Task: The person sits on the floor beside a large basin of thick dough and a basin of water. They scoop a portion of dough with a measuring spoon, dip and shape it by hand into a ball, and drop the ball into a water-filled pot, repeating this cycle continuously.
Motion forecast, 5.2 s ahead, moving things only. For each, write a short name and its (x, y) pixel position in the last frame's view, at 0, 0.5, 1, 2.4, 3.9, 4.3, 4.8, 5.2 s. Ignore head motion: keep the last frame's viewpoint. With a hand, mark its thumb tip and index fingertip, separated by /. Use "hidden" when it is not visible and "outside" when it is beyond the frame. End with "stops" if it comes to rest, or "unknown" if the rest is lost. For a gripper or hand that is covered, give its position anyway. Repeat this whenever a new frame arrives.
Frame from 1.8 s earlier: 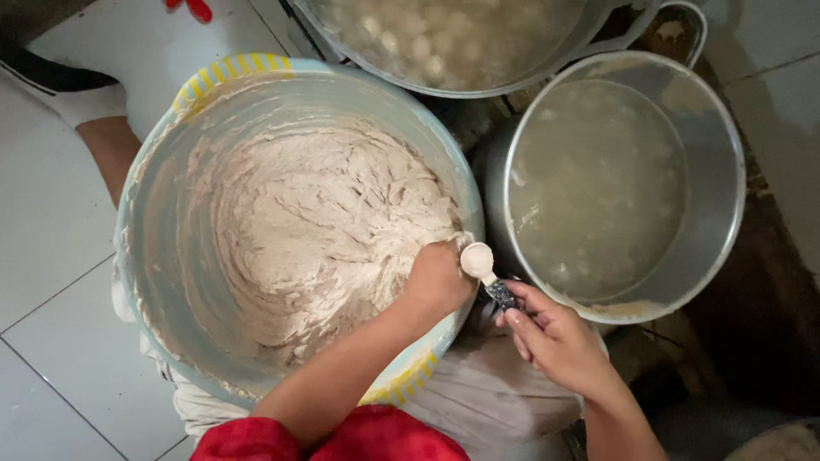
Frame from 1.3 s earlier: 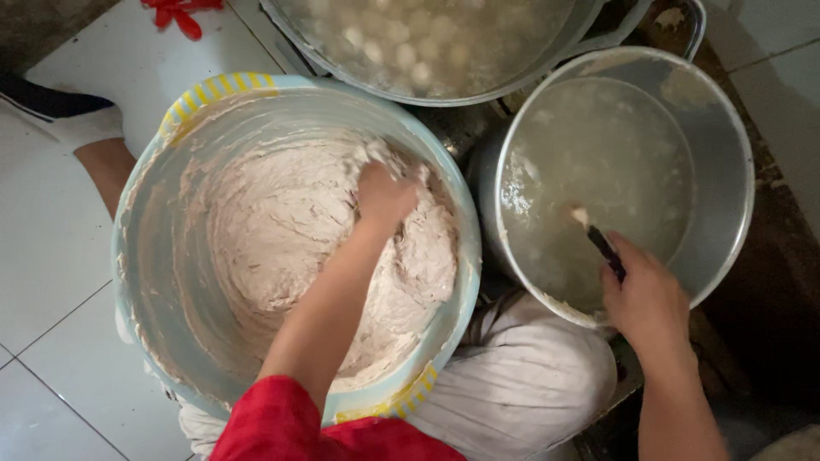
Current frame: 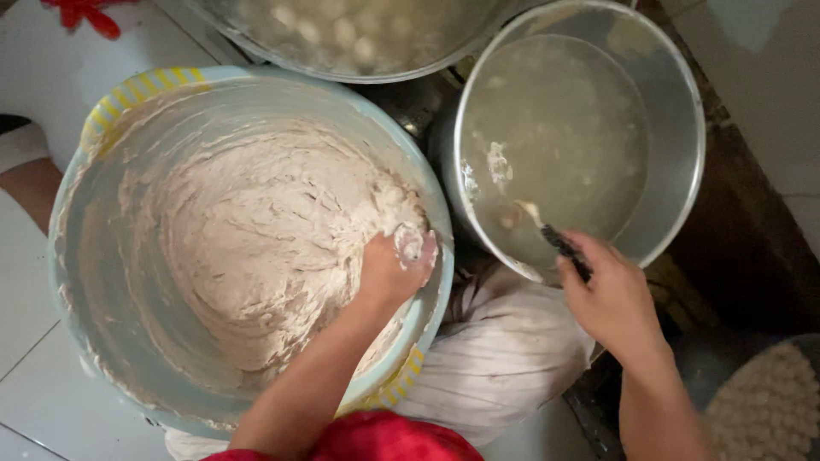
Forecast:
measuring spoon with black handle: (550, 233) (469, 287) (543, 233) (550, 214) (520, 252) (469, 277) (543, 227) (489, 270)
left hand: (432, 238)/(424, 249) (447, 271)/(440, 260) (431, 243)/(416, 253) (419, 254)/(372, 260) (438, 243)/(421, 253) (446, 255)/(431, 241) (433, 236)/(416, 238) (453, 261)/(435, 254)
right hand: (560, 260)/(564, 231) (483, 312)/(473, 273) (557, 260)/(559, 226) (567, 246)/(562, 212) (531, 280)/(530, 251) (484, 301)/(468, 271) (555, 254)/(554, 224) (508, 300)/(501, 264)

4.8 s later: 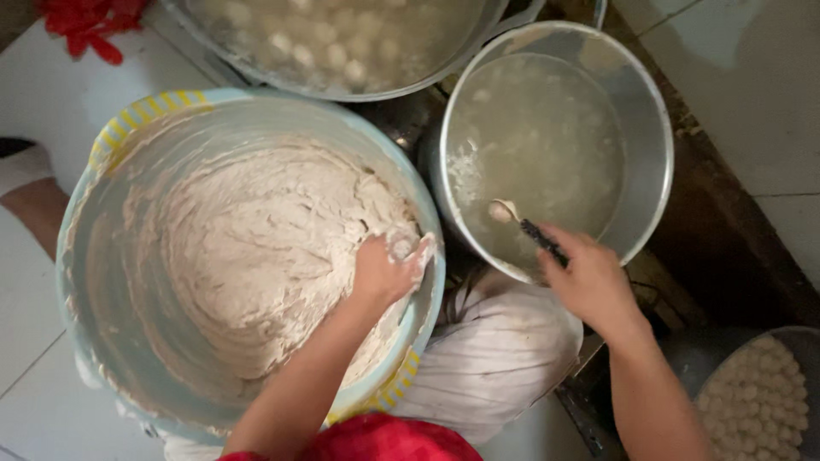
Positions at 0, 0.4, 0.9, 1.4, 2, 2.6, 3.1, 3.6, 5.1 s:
measuring spoon with black handle: (529, 229) (480, 272) (462, 277) (525, 197) (471, 276) (539, 235) (464, 288) (533, 239) (533, 229)
left hand: (426, 241)/(410, 245) (446, 264)/(428, 258) (421, 267)/(403, 266) (431, 258)/(398, 242) (446, 262)/(433, 257) (426, 251)/(415, 260) (445, 269)/(436, 263) (427, 254)/(412, 259) (432, 251)/(421, 253)
right hand: (541, 254)/(539, 226) (499, 299)/(491, 266) (483, 299)/(466, 273) (539, 222)/(542, 193) (484, 296)/(480, 261) (546, 260)/(553, 229) (478, 311)/(469, 278) (543, 263)/(548, 232) (538, 251)/(536, 229)

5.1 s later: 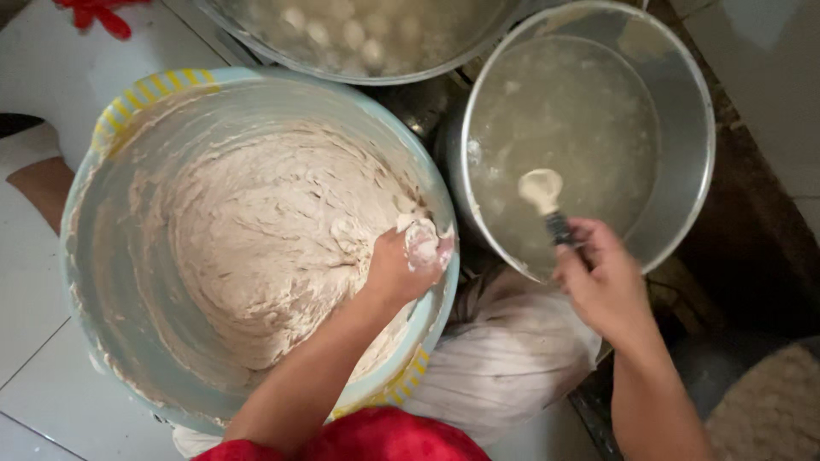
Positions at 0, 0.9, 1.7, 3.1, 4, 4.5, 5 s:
measuring spoon with black handle: (556, 224) (553, 235) (522, 260) (538, 186) (472, 275) (552, 210) (476, 275)
left hand: (447, 243)/(435, 245) (441, 244)/(426, 250) (445, 248)/(423, 252) (370, 192)/(333, 199) (453, 256)/(444, 245) (447, 232)/(435, 242) (458, 261)/(443, 249)
right hand: (560, 247)/(559, 224) (564, 264)/(564, 229) (530, 289)/(525, 249) (543, 212)/(545, 175) (490, 302)/(478, 265) (560, 234)/(562, 200) (495, 299)/(476, 266)

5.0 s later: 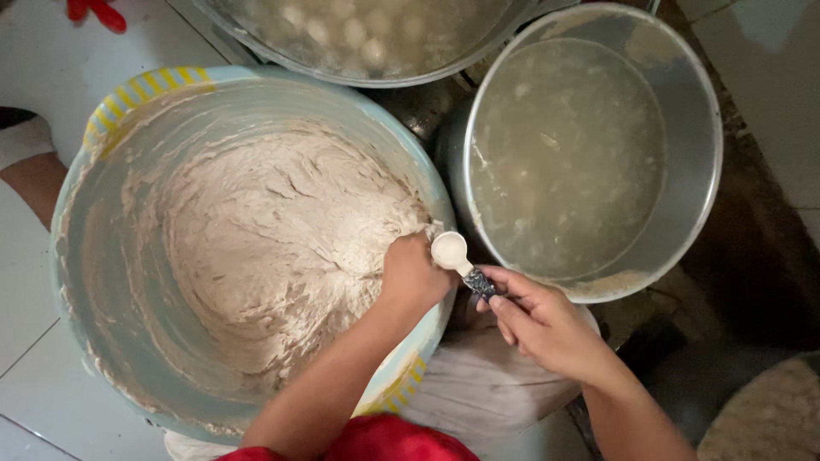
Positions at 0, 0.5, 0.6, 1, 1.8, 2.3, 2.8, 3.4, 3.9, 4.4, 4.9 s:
measuring spoon with black handle: (475, 279) (554, 211) (528, 250) (471, 282) (541, 163) (474, 269) (533, 200) (474, 270) (548, 204) (472, 281) (543, 203)
left hand: (457, 264)/(442, 252) (448, 241)/(434, 251) (451, 248)/(437, 257) (449, 266)/(438, 258) (457, 228)/(437, 240) (452, 251)/(446, 243) (443, 231)/(434, 242) (448, 260)/(436, 246) (439, 241)/(433, 250) (452, 264)/(439, 249) (438, 242)/(431, 243)
right hand: (494, 304)/(475, 270) (563, 243)/(559, 207) (537, 274)/(526, 240) (487, 311)/(469, 273) (547, 193)/(556, 160) (492, 294)/(478, 258) (544, 228)/(543, 197) (498, 296)/(479, 266) (556, 234)/(551, 197) (492, 309)/(472, 273) (548, 229)/(547, 195)

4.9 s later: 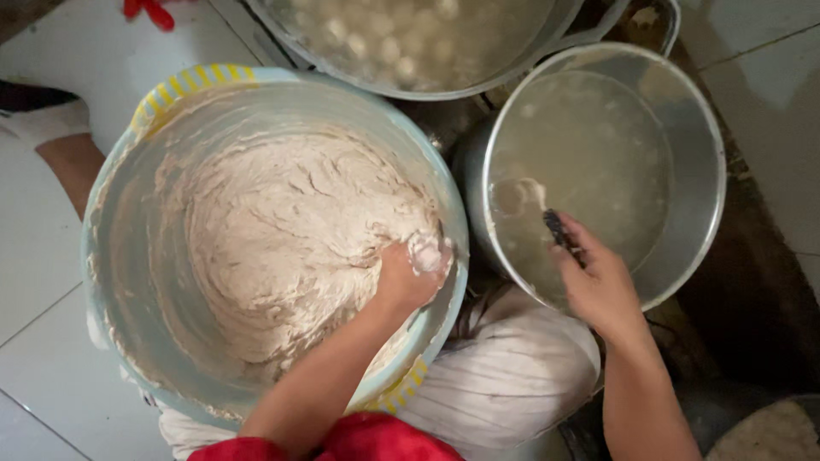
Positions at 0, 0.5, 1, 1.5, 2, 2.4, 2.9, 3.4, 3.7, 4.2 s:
measuring spoon with black handle: (552, 223) (470, 297) (530, 214) (550, 231) (488, 285) (557, 232) (477, 298) (581, 217) (603, 225) (487, 305)
left hand: (448, 251)/(442, 252) (457, 276)/(452, 267) (438, 267)/(420, 258) (462, 255)/(447, 262) (455, 268)/(438, 260) (445, 255)/(438, 263) (456, 282)/(453, 273) (416, 156)/(385, 165) (446, 237)/(432, 248) (461, 289)/(454, 281)
right hand: (555, 248)/(556, 215) (481, 325)/(471, 286) (535, 236)/(523, 215) (557, 257)/(555, 233) (508, 307)/(490, 282) (564, 255)/(562, 227) (489, 325)/(476, 293) (591, 248)/(603, 216) (598, 251)/(619, 226) (498, 328)/(493, 293)

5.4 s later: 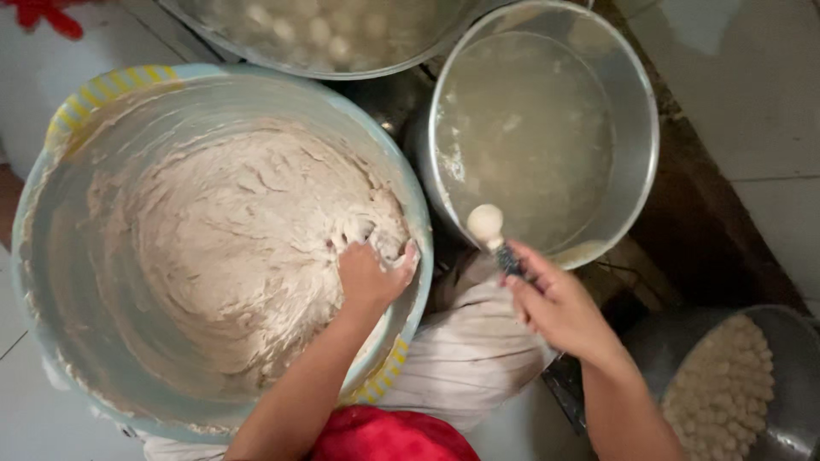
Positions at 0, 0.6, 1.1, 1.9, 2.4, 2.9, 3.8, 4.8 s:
measuring spoon with black handle: (505, 257) (465, 281) (508, 227) (528, 193) (577, 344) (540, 362) (643, 413) (706, 406)
thick pale dough: (263, 251) (265, 248) (280, 239) (290, 242) (289, 254) stops
left hand: (411, 242)/(384, 252) (439, 269)/(430, 266) (352, 226)/(315, 219) (378, 261)/(352, 249) (368, 241)/(353, 250) (363, 249)/(341, 250) (363, 237)/(334, 249) (347, 235)/(320, 243)
right hand: (513, 284)/(505, 246) (474, 306)/(471, 268) (509, 250)/(510, 214) (536, 225)/(541, 198) (566, 352)/(577, 345) (509, 367)/(522, 377) (627, 443)/(633, 449) (654, 399)/(668, 415)

